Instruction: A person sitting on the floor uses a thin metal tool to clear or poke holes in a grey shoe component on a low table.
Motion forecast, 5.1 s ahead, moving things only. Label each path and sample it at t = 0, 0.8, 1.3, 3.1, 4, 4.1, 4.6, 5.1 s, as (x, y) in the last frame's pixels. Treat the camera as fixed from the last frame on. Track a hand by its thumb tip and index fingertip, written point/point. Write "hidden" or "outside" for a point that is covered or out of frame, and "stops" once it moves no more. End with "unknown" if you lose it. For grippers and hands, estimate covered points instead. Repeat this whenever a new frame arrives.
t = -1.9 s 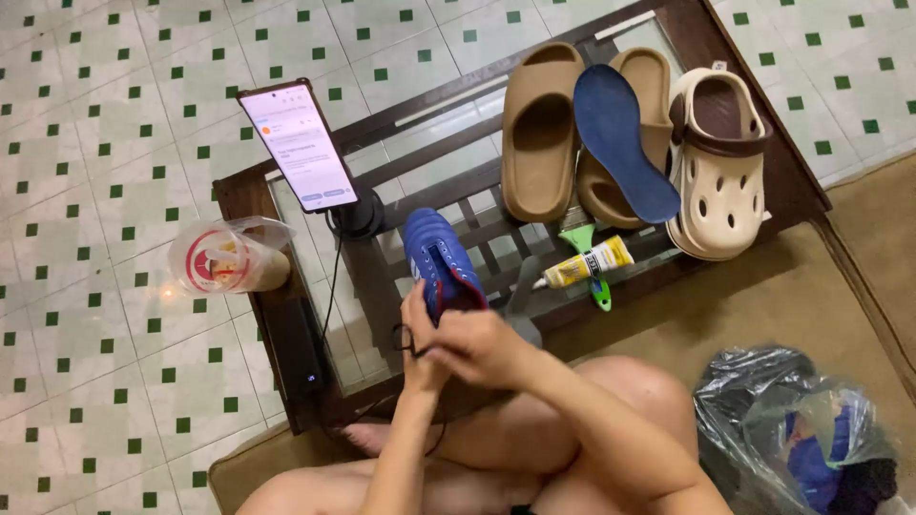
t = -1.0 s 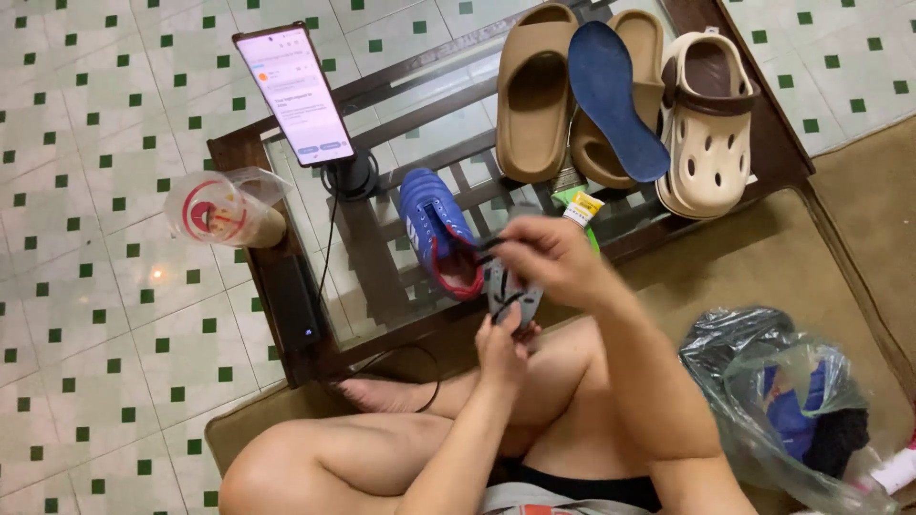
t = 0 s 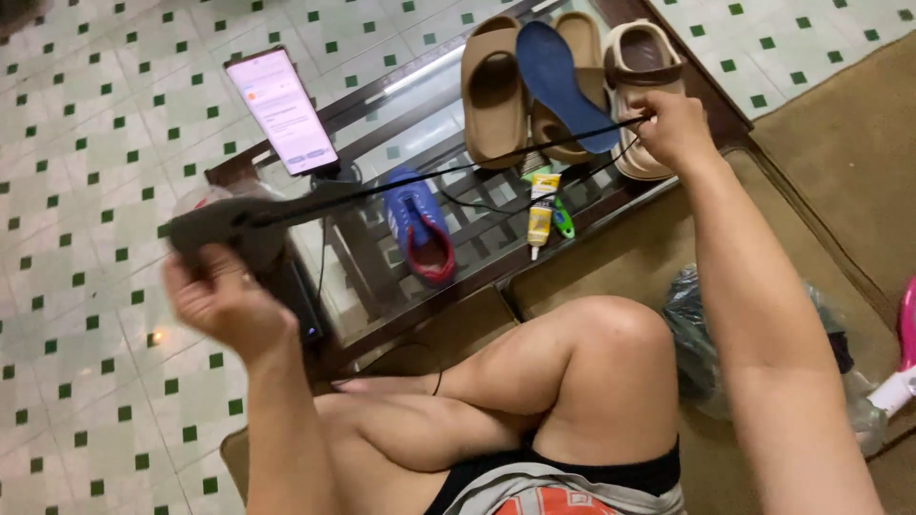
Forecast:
grey perforated insole: (229, 232) (437, 202) (439, 231) (338, 262) (301, 256) stops
black shoelace: (465, 169) (368, 159) stops
blue soccer shoe holding wooden tools: (762, 330) (762, 330) (762, 330) (680, 157) (336, 75) (344, 84) (277, 80) (277, 80)
clear plastic bag: (701, 343) (711, 315) (686, 321) (717, 291) stops
left hand: (208, 239)/(200, 237) (350, 197)/(365, 175) (355, 215)/(364, 198) (314, 271)/(307, 270) (324, 276)/(322, 274) (325, 277)/(323, 275) (322, 275)/(317, 273) (317, 263)/(324, 268)
right hand: (647, 126)/(636, 104) (653, 378)/(635, 340) (737, 384)/(746, 386) (808, 175)/(812, 170) (419, 109)/(420, 98) (413, 121)/(399, 92) (449, 94)/(462, 67) (411, 141)/(420, 130)

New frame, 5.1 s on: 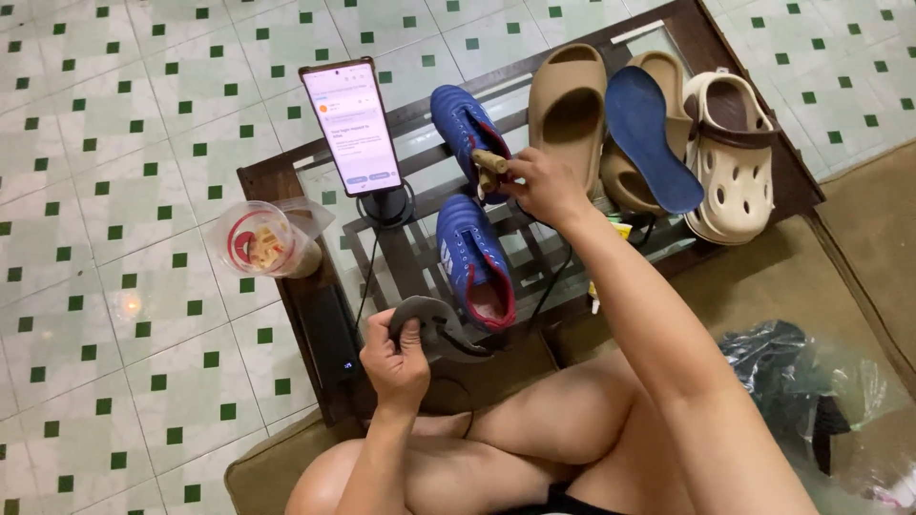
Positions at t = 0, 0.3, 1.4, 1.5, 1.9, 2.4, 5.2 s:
grey perforated insole: (432, 326) (444, 327) (489, 310) (501, 322) (492, 337) (542, 359) (395, 327)
metal tweezers: hidden hidden (641, 252) (637, 266) (528, 305) (490, 290) hidden
left hand: (409, 315)/(413, 319) (415, 312)/(419, 313) (472, 298)/(457, 282) (491, 311)/(475, 292) (481, 325)/(479, 319) (479, 338)/(480, 327) (379, 299)/(362, 293)
right hand: (496, 188)/(507, 179) (506, 171)/(510, 182) (635, 256)/(608, 252) (614, 277)/(590, 286) (516, 336)/(516, 343) (509, 299)/(505, 316) unknown

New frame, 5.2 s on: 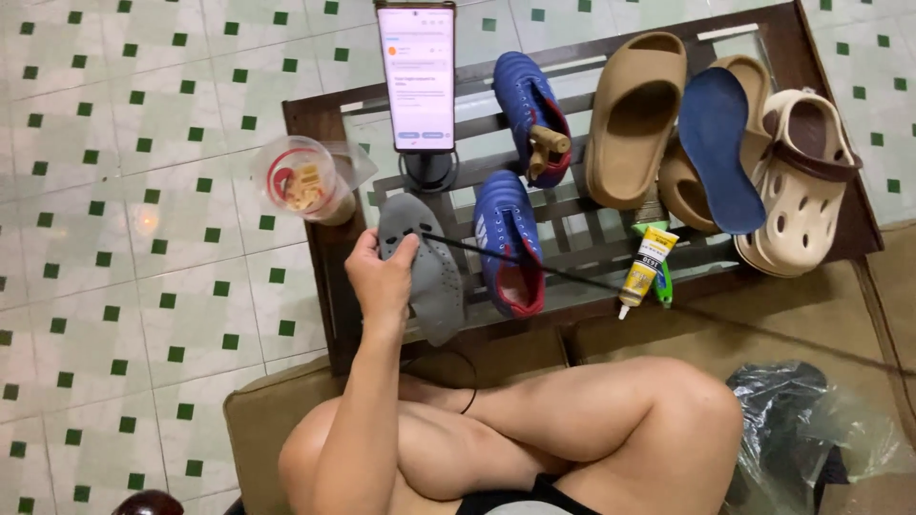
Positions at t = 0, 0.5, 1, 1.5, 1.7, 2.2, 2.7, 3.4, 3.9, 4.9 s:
grey perforated insole: (426, 267) (425, 276) (431, 274) (429, 337) (516, 331) (537, 297) (515, 287) (530, 279) (501, 308) (490, 319)
black shoelace: hidden hidden hidden (576, 313) (563, 315) (584, 311) (564, 287) (558, 280) stops
blue soccer shoe with red lining: (508, 243) (508, 243) (508, 243) (508, 243) (508, 243) (495, 190) (486, 163) stops
metal tweezers: hidden hidden hidden (546, 233) (613, 257) (677, 337) (581, 264) hidden hidden hidden
smartphone on a stand: (418, 77) (418, 77) (418, 77) (418, 77) (418, 77) (418, 77) (418, 77) (418, 77) (404, 101) (425, 94)
left hand: (416, 237)/(400, 228) (413, 244)/(400, 232) (414, 242)/(407, 231) (430, 311)/(430, 296) (507, 345)/(508, 326) (514, 281)/(515, 267) (490, 284)/(481, 277) (514, 260)/(511, 254) (426, 166)/(347, 114) (459, 208)/(424, 182)

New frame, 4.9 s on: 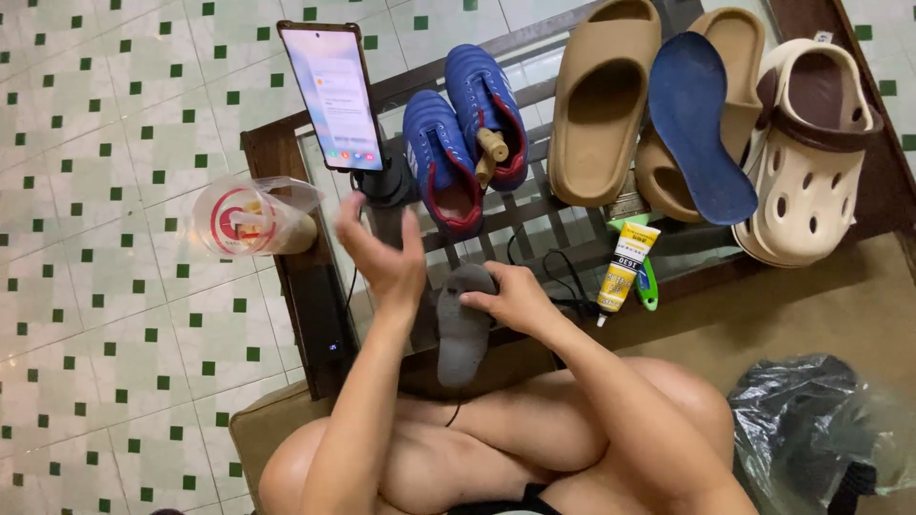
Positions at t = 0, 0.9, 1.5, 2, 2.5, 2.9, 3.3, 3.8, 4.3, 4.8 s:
grey perforated insole: (464, 323) (450, 304) (439, 299) (437, 299) (437, 300) (439, 301) (441, 301) (446, 299) stops
metal tweezers: hidden (526, 227) (562, 224) (569, 212) (587, 231) (576, 230) (570, 215) (527, 268) (507, 275) (508, 274)
left hand: (417, 213)/(373, 191) (426, 295)/(435, 273) (416, 292)/(424, 270) (416, 293)/(425, 274) (417, 293)/(426, 275) (418, 294)/(428, 275) (421, 294)/(430, 274) (428, 299)/(436, 280) (433, 301)/(441, 283) (437, 304)/(444, 286)
right hand: (463, 298)/(482, 292) (544, 238)/(535, 242) (566, 226)/(560, 231) (558, 211)/(548, 213) (569, 219)/(566, 221) (561, 218)/(560, 219) (558, 206)/(550, 213) (526, 254)/(517, 265) (501, 265)/(495, 275) (503, 264)/(497, 274)

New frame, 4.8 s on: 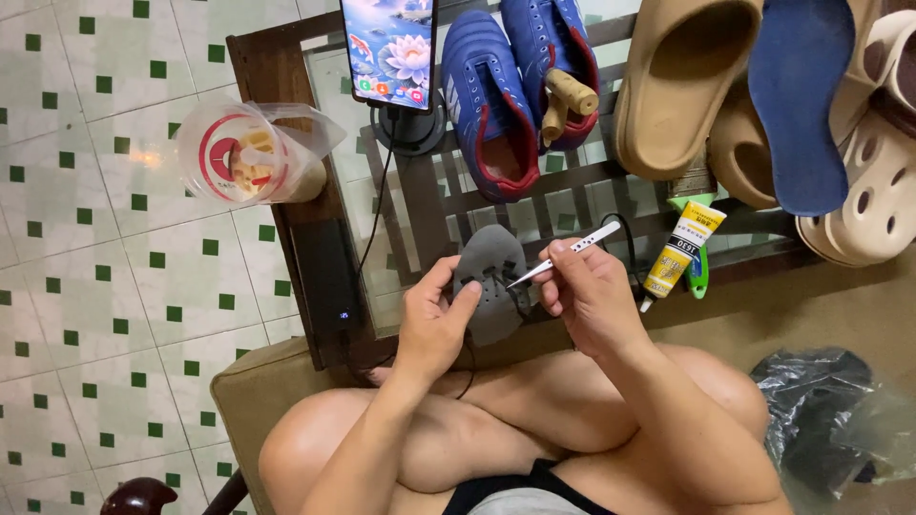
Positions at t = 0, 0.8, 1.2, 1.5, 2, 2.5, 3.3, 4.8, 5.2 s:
grey perforated insole: (491, 283) (500, 278) (542, 245) (577, 237) (577, 241) (581, 243) (571, 244) (543, 317) (516, 283)
metal tweezers: (564, 255) (610, 244) (599, 235) (636, 221) (634, 215) (638, 221) (631, 228) (667, 317) (638, 375)
smartphone on a stand: (389, 47) (389, 47) (389, 47) (390, 0) (377, 9) (368, 3) (400, 20) stops
left hand: (476, 285)/(485, 263) (484, 277)/(488, 261) (488, 216)/(462, 181) (443, 90)/(376, 45) (428, 75)/outside (412, 98)/(296, 21) (473, 189)/(416, 152) (528, 314)/(539, 304) (513, 310)/(521, 292)
right hand: (559, 242)/(549, 253) (619, 224)/(586, 244) (570, 244)/(565, 248) (600, 224)/(592, 222) (605, 228)/(596, 224) (608, 231)/(599, 225) (598, 240)/(591, 237) (637, 326)/(619, 308) (610, 366)/(600, 349)

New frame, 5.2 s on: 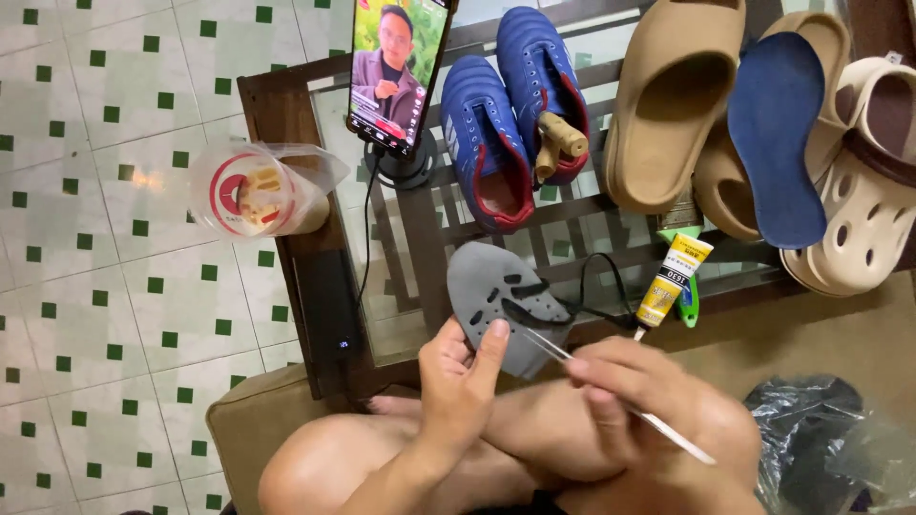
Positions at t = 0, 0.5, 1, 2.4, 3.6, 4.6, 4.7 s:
metal tweezers: (615, 393) (568, 373) (570, 367) (582, 368) (610, 370) (610, 363) (610, 362)
left hand: (501, 332)/(509, 315) (494, 343)/(505, 323) (504, 352)/(510, 326) (506, 354)/(511, 329) (521, 340)/(529, 317) stops
right hand: (590, 385)/(580, 369) (547, 364)/(542, 339) (549, 361)/(543, 334) (556, 355)/(549, 339) (589, 360)/(584, 339) (586, 346)/(585, 332) (585, 347)/(586, 333)

